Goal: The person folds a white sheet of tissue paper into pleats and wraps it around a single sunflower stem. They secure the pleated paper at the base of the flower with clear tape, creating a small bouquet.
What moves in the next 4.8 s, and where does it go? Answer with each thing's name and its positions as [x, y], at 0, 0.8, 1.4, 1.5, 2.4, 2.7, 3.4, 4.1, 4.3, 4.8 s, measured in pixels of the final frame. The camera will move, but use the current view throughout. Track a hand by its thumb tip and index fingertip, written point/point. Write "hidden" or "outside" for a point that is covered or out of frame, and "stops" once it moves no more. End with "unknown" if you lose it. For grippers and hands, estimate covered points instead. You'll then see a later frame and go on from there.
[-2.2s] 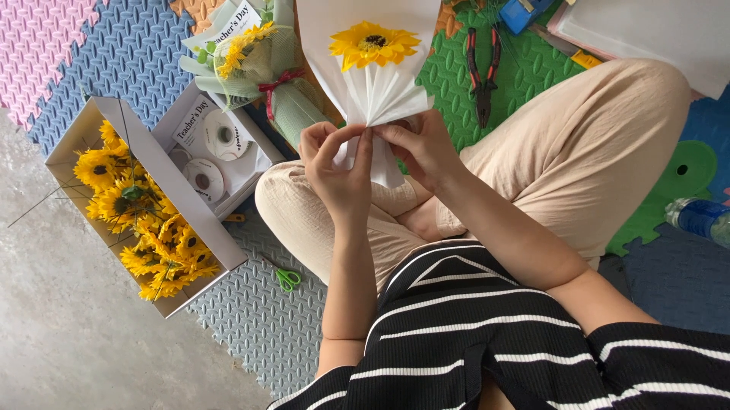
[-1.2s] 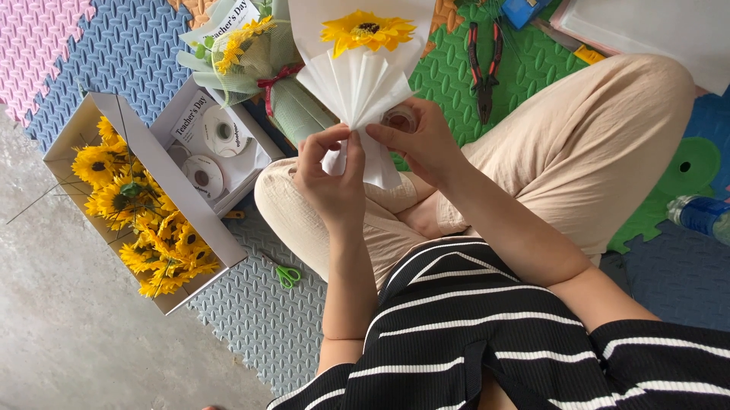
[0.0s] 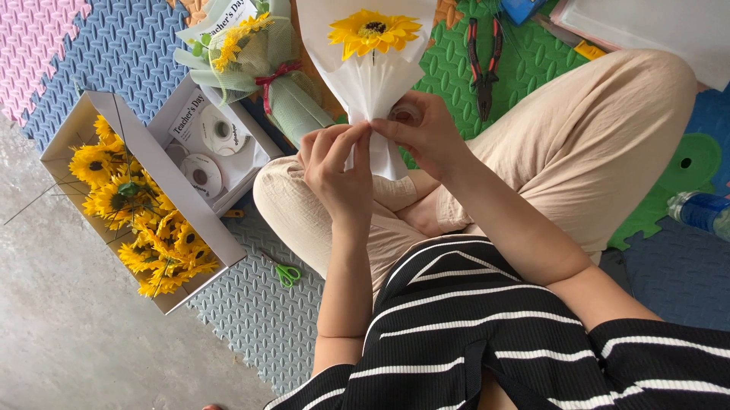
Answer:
sunflower bouquet in white paper: [368, 63] [370, 62] [372, 66] [373, 69] [368, 74] [363, 73] [364, 74] [346, 71] [348, 71] [335, 70]
small roll of clear tape: [405, 114] [407, 114] [406, 117] [406, 119] [404, 131] [399, 134] [400, 132] [392, 127] [392, 126] [382, 119]
left hand: [365, 127]/[368, 125] [365, 120]/[361, 119] [372, 121]/[365, 120] [374, 122]/[363, 121] [369, 131]/[372, 133] [365, 132]/[365, 136] [368, 131]/[369, 132] [358, 125]/[359, 140] [360, 126]/[356, 145] [355, 124]/[353, 127]
right hand: [368, 125]/[375, 114] [367, 120]/[377, 110] [371, 120]/[379, 113] [368, 121]/[377, 114] [397, 106]/[404, 61] [396, 90]/[407, 81] [393, 107]/[395, 74] [381, 103]/[388, 67] [383, 96]/[389, 83] [374, 121]/[379, 105]

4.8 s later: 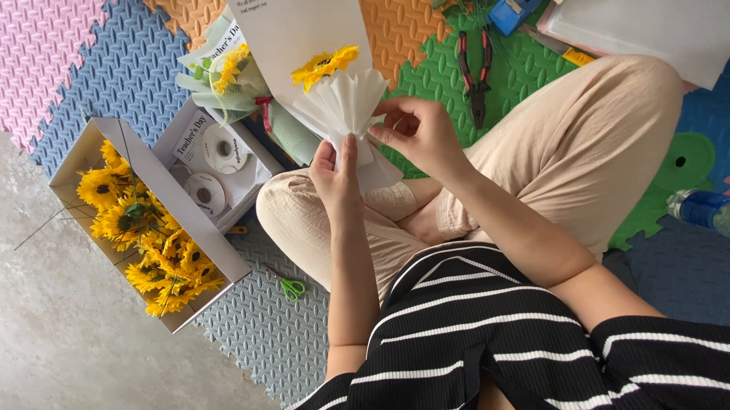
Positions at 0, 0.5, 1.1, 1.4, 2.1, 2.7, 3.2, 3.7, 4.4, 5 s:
sunflower bouquet in white paper: [330, 84] [325, 86] [315, 87] [309, 88] [298, 92] [293, 96] [270, 109] [276, 104] [293, 101] [304, 98]
small roll of clear tape: [378, 130] [372, 129] [370, 130] [364, 126] [360, 124] [356, 122] [344, 130] [348, 130] [359, 137] [366, 131]
left hand: [352, 135]/[350, 138] [350, 137]/[343, 136] [342, 138]/[338, 137] [339, 138]/[339, 147] [335, 143]/[326, 135] [334, 145]/[324, 131] [316, 154]/[316, 154] [320, 152]/[307, 138] [329, 153]/[326, 144] [341, 150]/[324, 137]
right hand: [370, 132]/[374, 116] [370, 129]/[379, 125] [353, 142]/[360, 143] [358, 122]/[391, 102] [349, 147]/[333, 147] [305, 139]/[316, 76] [334, 126]/[352, 80] [316, 138]/[325, 126] [365, 70]/[370, 59] [330, 149]/[336, 121]

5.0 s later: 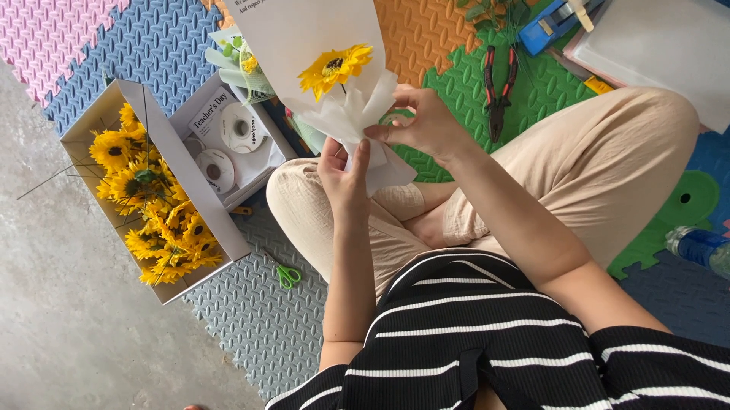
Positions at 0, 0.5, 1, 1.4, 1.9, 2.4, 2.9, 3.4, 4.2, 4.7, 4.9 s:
sunflower bouquet in white paper: [339, 84] [344, 84] [343, 84] [356, 96] [363, 103] [361, 102] [371, 104] stops
small roll of clear tape: [394, 125] [395, 128] [398, 130] [397, 149] [402, 162] stops
left hand: [366, 141]/[350, 126] [368, 141]/[350, 126] [368, 140]/[356, 128] [374, 151]/[366, 148] [375, 162]/[371, 151] [374, 159]/[369, 153] [381, 163]/[369, 163] stops
right hand: [359, 137]/[367, 111] [356, 149]/[366, 119] [361, 144]/[372, 111] [371, 125]/[363, 103] [374, 98]/[394, 97] [376, 143]/[376, 141] [391, 110]/[395, 111] [384, 100]/[390, 96] [429, 84]/[438, 89] [385, 94]/[410, 104] [387, 96]/[415, 105]

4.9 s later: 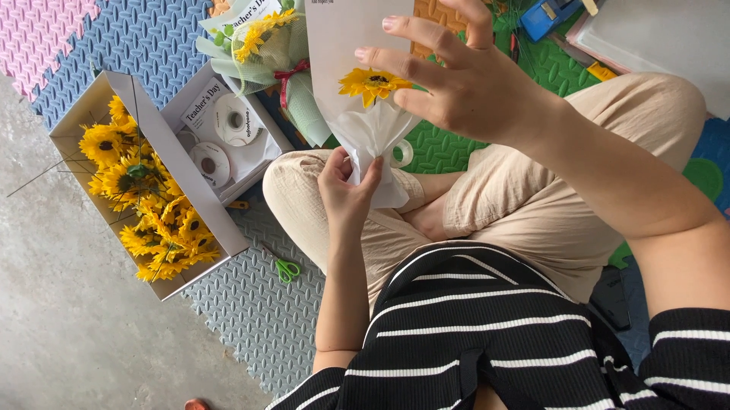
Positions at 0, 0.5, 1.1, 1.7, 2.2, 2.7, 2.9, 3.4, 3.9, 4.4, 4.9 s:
sunflower bouquet in white paper: [368, 98] [370, 98] [369, 98] [370, 99] [373, 101] [372, 100] [364, 95] [364, 92] [380, 83] [366, 85] [367, 86]
small roll of clear tape: [398, 154] [399, 154] [399, 154] [402, 155] [417, 160] [418, 152] [415, 149] [411, 151] [407, 153] [404, 146] [409, 141]
left hand: [381, 159]/[369, 156] [381, 158]/[369, 156] [381, 158]/[370, 159] [383, 159]/[370, 161] [389, 169]/[374, 153] [388, 167]/[366, 144] [381, 166]/[361, 142] [379, 156]/[352, 123] [377, 151]/[358, 130] [369, 151]/[352, 134] [372, 153]/[356, 137]
right hand: [382, 86]/[411, 95] [407, 78]/[423, 90] [388, 86]/[397, 90] [405, 78]/[420, 86] [426, 175]/[410, 112] [382, 171]/[381, 136] [380, 170]/[382, 145] [375, 155]/[379, 145] [373, 148]/[379, 136] [388, 164]/[391, 132] [389, 153]/[392, 132]

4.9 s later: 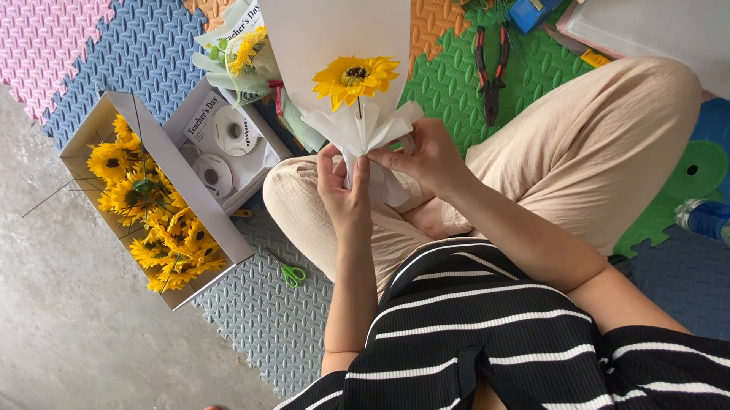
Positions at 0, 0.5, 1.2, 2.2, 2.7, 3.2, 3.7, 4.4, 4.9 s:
sunflower bouquet in white paper: [354, 93] [354, 93] [351, 96] [337, 98] [335, 104] [342, 109] [354, 112] [363, 119] [371, 125]
small roll of clear tape: [399, 145] [400, 144] hidden [386, 144] [387, 145] [389, 148] [394, 163] [394, 170] [390, 184]
left hand: [362, 159]/[347, 144] [365, 159]/[347, 145] [364, 161]/[343, 147] [356, 162]/[334, 146] [356, 163]/[336, 148] [360, 169]/[339, 156] [363, 175]/[348, 166] [367, 178]/[352, 167] [363, 187]/[349, 176]
right hand: [380, 157]/[382, 136] [371, 161]/[379, 127] [367, 137]/[372, 136] [361, 174]/[367, 117] [357, 160]/[363, 139] [358, 150]/[364, 129] [377, 123]/[387, 123] [375, 124]/[389, 144] [388, 130]/[400, 143]

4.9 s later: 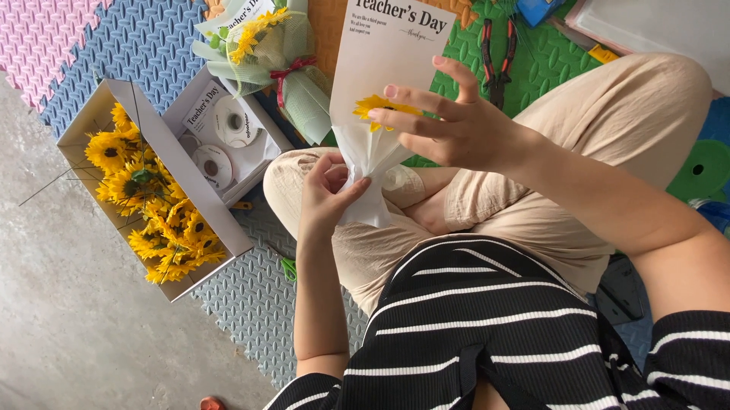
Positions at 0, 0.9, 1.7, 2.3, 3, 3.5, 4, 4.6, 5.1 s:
sunflower bouquet in white paper: [379, 116] [379, 88] [389, 88] [388, 86] [375, 82] [383, 89] [397, 99] [383, 115] [373, 98]
small roll of clear tape: [396, 178] hidden [421, 134] [422, 134] [415, 136] [418, 147] [418, 164] [411, 175] [407, 151]
left hand: [369, 180]/[354, 168] [395, 151]/[375, 133] [395, 152]/[376, 135] [393, 148]/[375, 131] [383, 149]/[369, 138] [391, 156]/[371, 141] [395, 167]/[378, 149] [381, 181]/[370, 169] [379, 162]/[362, 151]
right hand: [396, 122]/[408, 135] [389, 139]/[398, 114] [385, 159]/[402, 113] [395, 147]/[407, 126] [423, 127]/[429, 126] [404, 120]/[406, 119] [405, 125]/[414, 132] [396, 123]/[408, 126] [399, 163]/[430, 85]

